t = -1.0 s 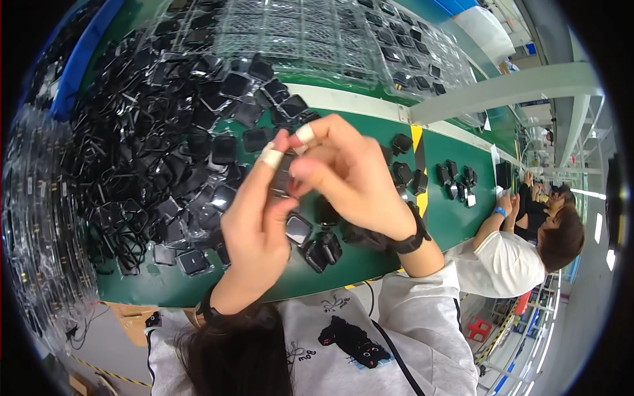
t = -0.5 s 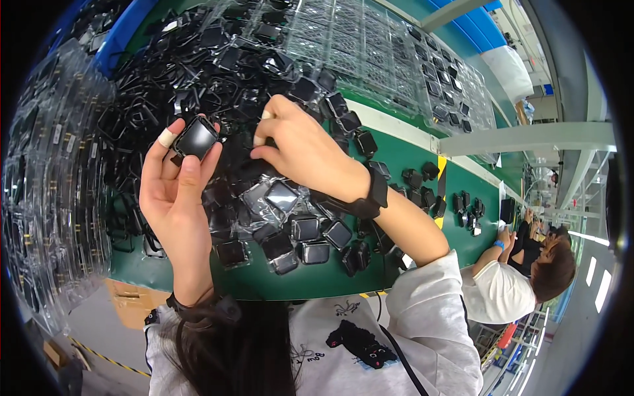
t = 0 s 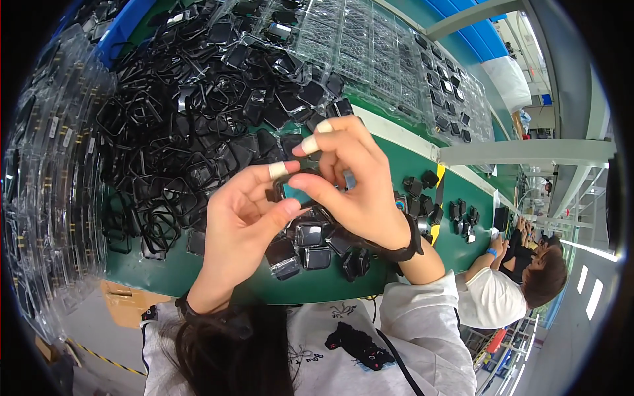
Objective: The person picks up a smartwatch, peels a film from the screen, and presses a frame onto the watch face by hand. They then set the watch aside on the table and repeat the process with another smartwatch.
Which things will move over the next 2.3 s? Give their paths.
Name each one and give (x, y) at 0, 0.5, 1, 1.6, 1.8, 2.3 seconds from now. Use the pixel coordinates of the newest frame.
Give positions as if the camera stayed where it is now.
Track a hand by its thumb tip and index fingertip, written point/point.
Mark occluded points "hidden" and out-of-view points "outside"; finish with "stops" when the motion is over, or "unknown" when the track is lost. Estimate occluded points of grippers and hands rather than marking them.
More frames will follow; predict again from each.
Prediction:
black smartwatch with blue display: (294, 191) (281, 187) (241, 153) (303, 177) (321, 189) (357, 215)
black watch face frame: (298, 188) (283, 185) hidden hidden hidden hidden
dark translucent watch face cover: hidden hidden hidden (359, 230) (359, 228) (365, 216)
left hand: (298, 202)/(290, 160) (280, 205)/(271, 163) (239, 162)/(232, 129) (300, 184)/(295, 145) (320, 204)/(314, 157) (349, 235)/(353, 182)
right hand: (306, 174)/(308, 146) (288, 170)/(287, 156) (305, 158)/(295, 144) (371, 237)/(386, 243) (379, 232)/(386, 237) (373, 217)/(376, 198)

